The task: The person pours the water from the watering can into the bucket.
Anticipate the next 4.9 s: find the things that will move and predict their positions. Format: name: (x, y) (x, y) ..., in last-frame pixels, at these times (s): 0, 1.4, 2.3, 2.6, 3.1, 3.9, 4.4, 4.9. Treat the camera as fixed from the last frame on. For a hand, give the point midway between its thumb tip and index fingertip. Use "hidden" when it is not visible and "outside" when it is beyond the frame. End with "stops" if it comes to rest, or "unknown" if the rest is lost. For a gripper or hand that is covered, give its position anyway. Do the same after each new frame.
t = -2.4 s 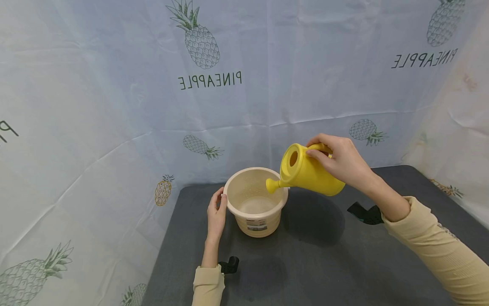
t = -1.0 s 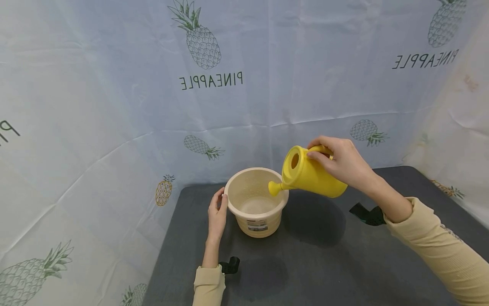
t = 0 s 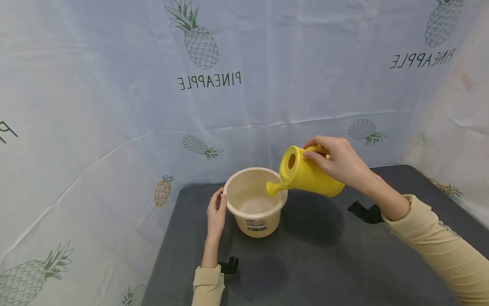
yellow watering can: (311, 172) (308, 173) (307, 174) (307, 174) (310, 174) (317, 177) (319, 181) (321, 186)
right hand: (305, 155) (300, 157) (300, 157) (300, 157) (304, 158) (319, 161) (329, 167) (338, 173)

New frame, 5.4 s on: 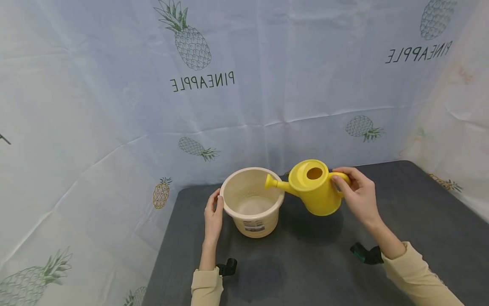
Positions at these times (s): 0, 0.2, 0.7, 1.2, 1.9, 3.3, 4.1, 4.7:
yellow watering can: (316, 188) (316, 189) (316, 192) (314, 194) (314, 197) (324, 198) (325, 201) (323, 204)
right hand: (336, 177) (338, 178) (340, 183) (340, 188) (341, 192) (351, 196) (350, 202) (346, 207)

